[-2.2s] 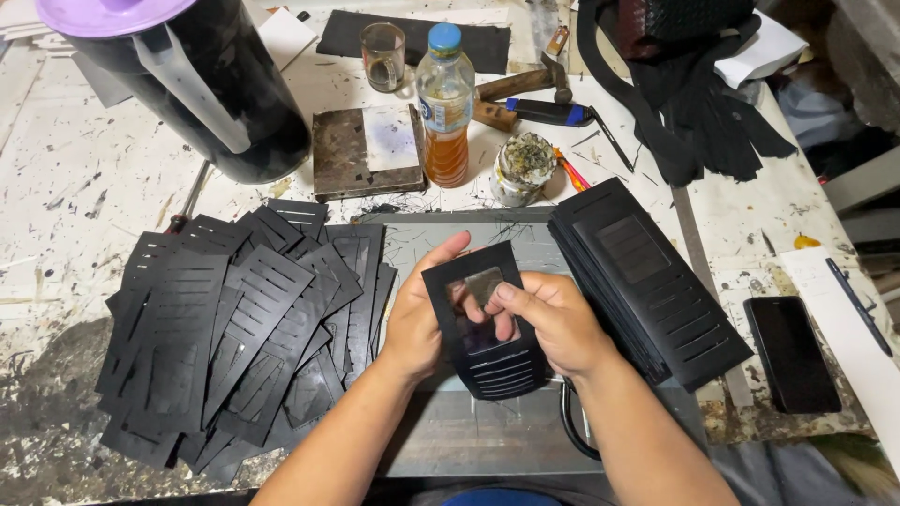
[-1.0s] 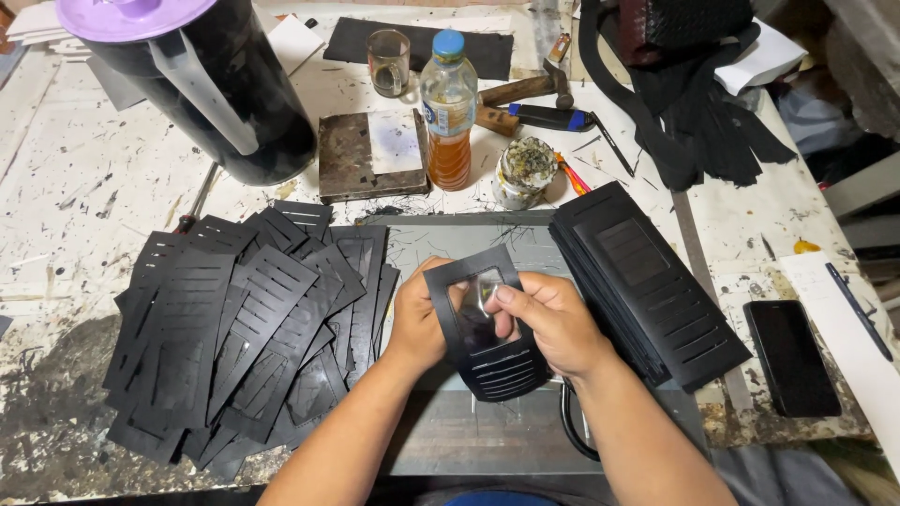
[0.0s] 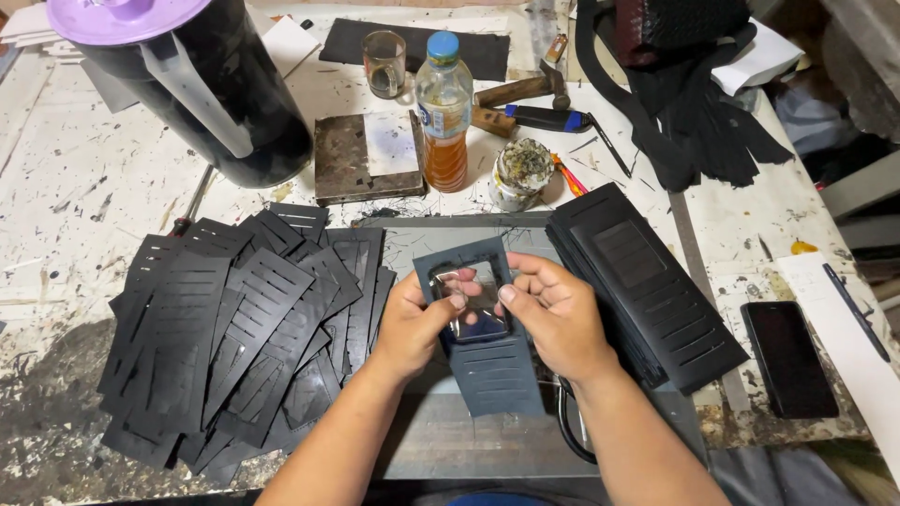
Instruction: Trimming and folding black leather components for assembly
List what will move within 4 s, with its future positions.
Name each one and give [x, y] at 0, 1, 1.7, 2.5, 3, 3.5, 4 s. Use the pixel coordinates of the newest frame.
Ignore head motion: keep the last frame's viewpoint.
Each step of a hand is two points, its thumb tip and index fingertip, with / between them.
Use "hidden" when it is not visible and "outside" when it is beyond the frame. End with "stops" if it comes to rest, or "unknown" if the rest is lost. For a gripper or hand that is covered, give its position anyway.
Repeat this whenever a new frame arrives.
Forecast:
black slotted leather panel with window: [481, 326] [475, 357] [481, 362] [463, 351] [467, 359] [455, 355] [459, 360]
black-handled scissors: [571, 413] [571, 413] [571, 413] [571, 413] [571, 413] [571, 413] [574, 391]
left hand: [465, 301]/[470, 274] [486, 324]/[470, 328] [490, 329]/[484, 332] [475, 308]/[464, 319] [479, 327]/[471, 332] [471, 314]/[456, 325] [475, 322]/[458, 329]
right hand: [505, 291]/[503, 256] [469, 337]/[472, 290] [504, 291]/[500, 294] [481, 318]/[482, 292] [493, 284]/[491, 294] [543, 358]/[551, 360] [592, 442]/[609, 417]

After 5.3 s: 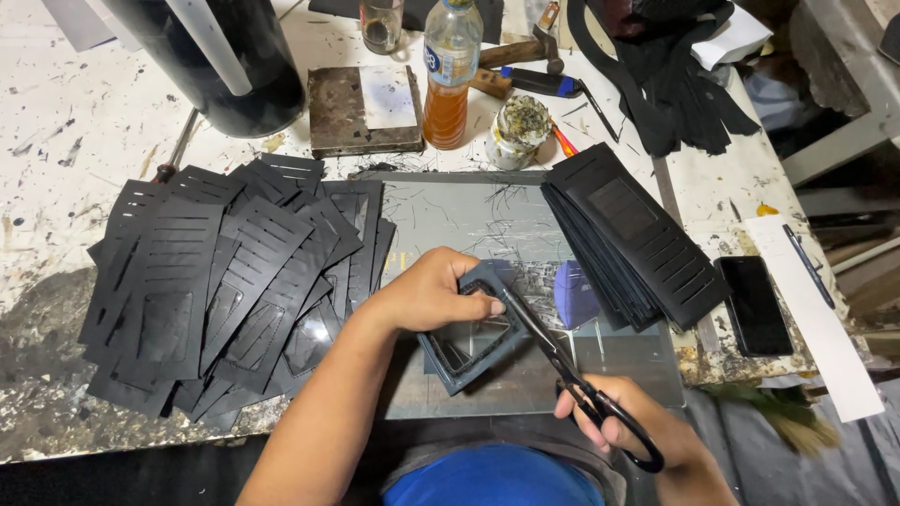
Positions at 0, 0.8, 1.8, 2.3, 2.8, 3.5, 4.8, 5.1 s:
black slotted leather panel with window: [471, 337] [473, 338] [484, 344] [657, 250] [636, 240] [633, 257] [628, 223] [626, 225]
left hand: [498, 311]/[470, 308] [500, 313]/[483, 314] [519, 331]/[523, 319] [517, 269]/[509, 223] [516, 278]/[519, 255] [515, 281]/[518, 260] stops
right hand: [610, 430]/[559, 414] [586, 427]/[560, 402] [532, 340]/[526, 283] [776, 265]/[784, 255] [737, 303]/[724, 282] [728, 306]/[725, 288] [591, 237]/[650, 170] [588, 239]/[646, 170]

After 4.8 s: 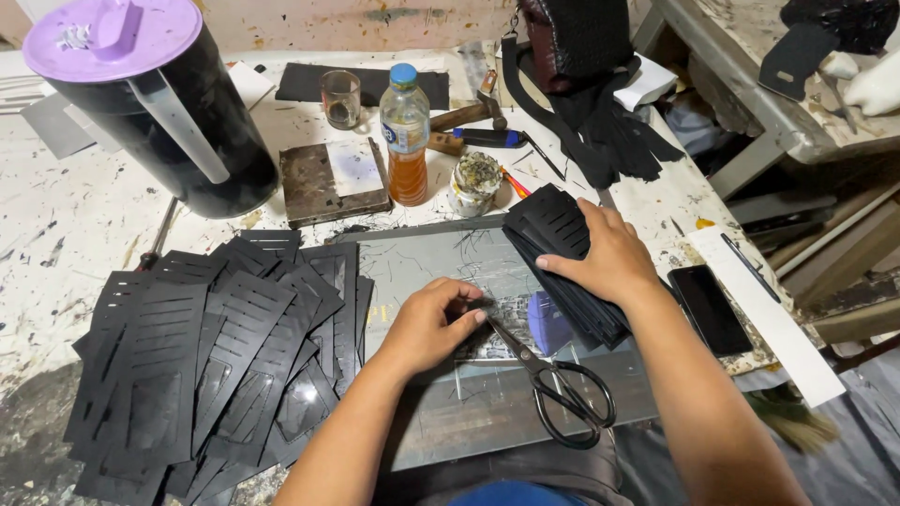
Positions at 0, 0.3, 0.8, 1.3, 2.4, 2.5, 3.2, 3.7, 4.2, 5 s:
black slotted leather panel with window: [577, 250] [575, 253] [574, 251] [602, 269] stops
black slotted leather panel with window: [156, 372] [156, 372] [156, 372] [156, 372] [156, 372] [156, 372] [165, 352] [147, 365] [257, 320] [513, 279]
left hand: [479, 316]/[478, 295] [482, 319]/[481, 297] [481, 320]/[479, 299] [475, 315]/[475, 300] [259, 352]/[193, 329] [258, 355]/[197, 331] [230, 364]/[212, 357] [198, 363]/[82, 346] [232, 327]/[207, 297] [503, 300]/[484, 233]
right hand: [541, 266]/[582, 203] [538, 268]/[579, 203] [544, 271]/[574, 212] [549, 389]/[548, 374] [566, 386]/[565, 375] [566, 386]/[565, 374] [571, 378]/[569, 368] [562, 376]/[561, 367] [560, 379]/[564, 367] [512, 286]/[511, 284]

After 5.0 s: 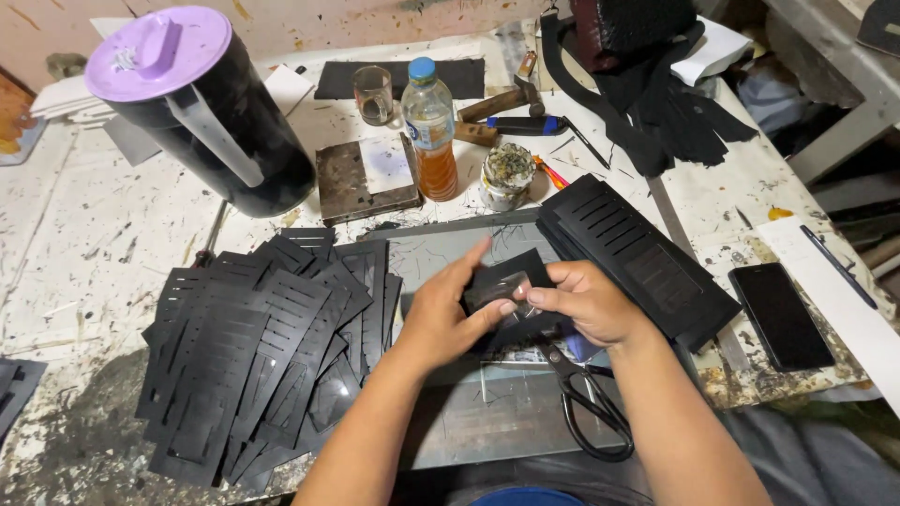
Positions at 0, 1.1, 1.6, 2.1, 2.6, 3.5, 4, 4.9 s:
black slotted leather panel with window: [509, 295] [421, 301] [404, 354] [461, 325] [490, 292] [483, 316] [496, 318] [496, 318]
black-handled scissors: [574, 387] [555, 396] [508, 322] [506, 288] stops
left hand: [510, 310]/[489, 238] [396, 265]/[425, 251] [427, 271]/[446, 258] [455, 275]/[470, 275] [455, 281]/[460, 288] [456, 286]/[470, 277] [473, 279]/[477, 294] [467, 277]/[471, 293]
right hand: [522, 294]/[521, 291] [516, 371]/[534, 353] [472, 257]/[474, 242] [475, 271]/[478, 250] [489, 268]/[489, 271] [472, 283]/[488, 269] [478, 276]/[494, 280] [478, 275]/[493, 278]

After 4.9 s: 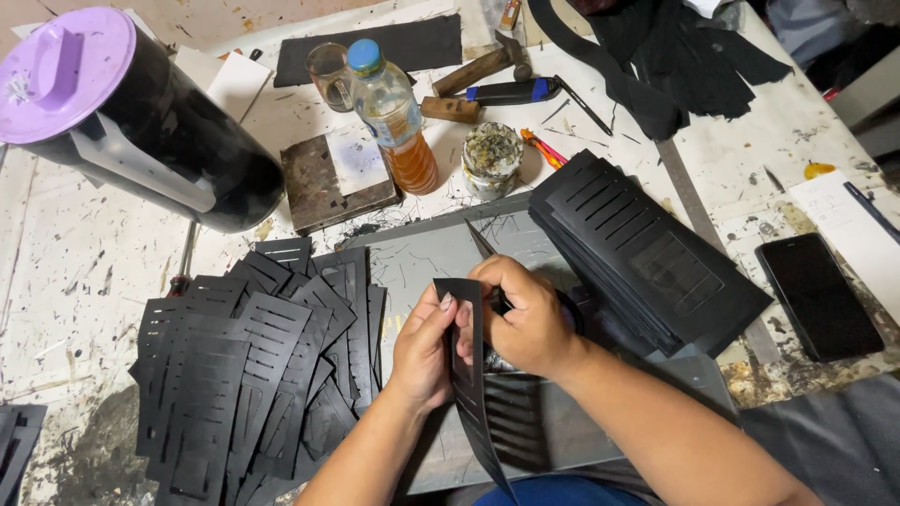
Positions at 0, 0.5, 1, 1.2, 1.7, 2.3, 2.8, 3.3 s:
black slotted leather panel with window: [468, 377] [452, 373] [435, 372] [439, 372] [452, 383] [438, 385] [456, 385] [435, 380]
left hand: [448, 294]/[456, 311] [438, 300]/[444, 306] [422, 295]/[427, 294] [425, 296]/[430, 299] [430, 298]/[435, 302] [432, 302]/[437, 304] [439, 303]/[449, 304] [442, 312]/[447, 314]
right hand: [457, 295]/[474, 300] [459, 299]/[464, 280] [490, 278]/[492, 279] [469, 286]/[462, 264] [460, 292]/[463, 303] [453, 300]/[446, 292] [460, 299]/[462, 303] [458, 310]/[463, 312]

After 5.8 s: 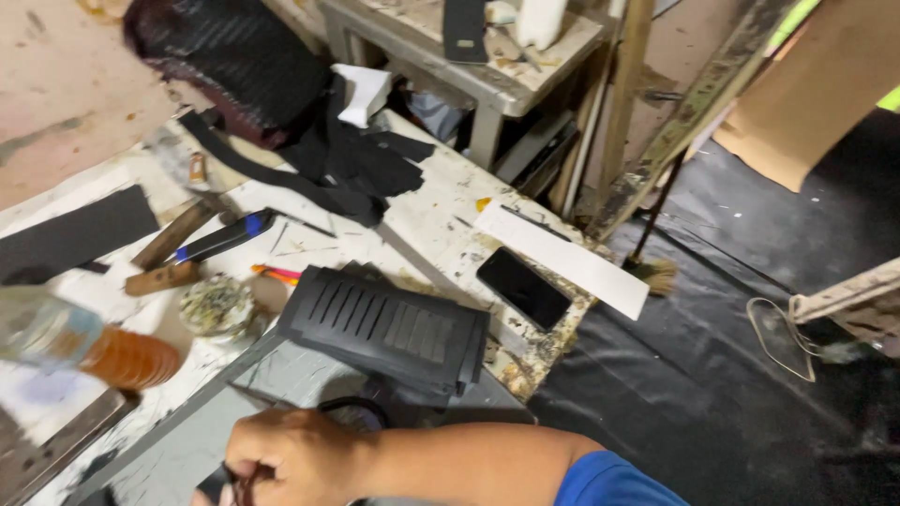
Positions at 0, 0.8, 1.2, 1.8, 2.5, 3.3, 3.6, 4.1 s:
black slotted leather panel with window: [214, 488] outside outside outside outside outside outside outside
left hand: [258, 463]/[279, 443] [233, 468]/[249, 470] [242, 471]/[252, 465] [243, 469]/[254, 459] [247, 471]/[256, 460] [247, 462]/[270, 429] [238, 455]/[299, 425] [244, 478]/[270, 457]
right hand: [212, 491]/[252, 473] [227, 487]/[266, 474] [231, 473]/[264, 459] [238, 481]/[269, 464] [235, 479]/[265, 472] [242, 457]/[213, 438] [251, 429]/[240, 427] [257, 470]/[220, 440]

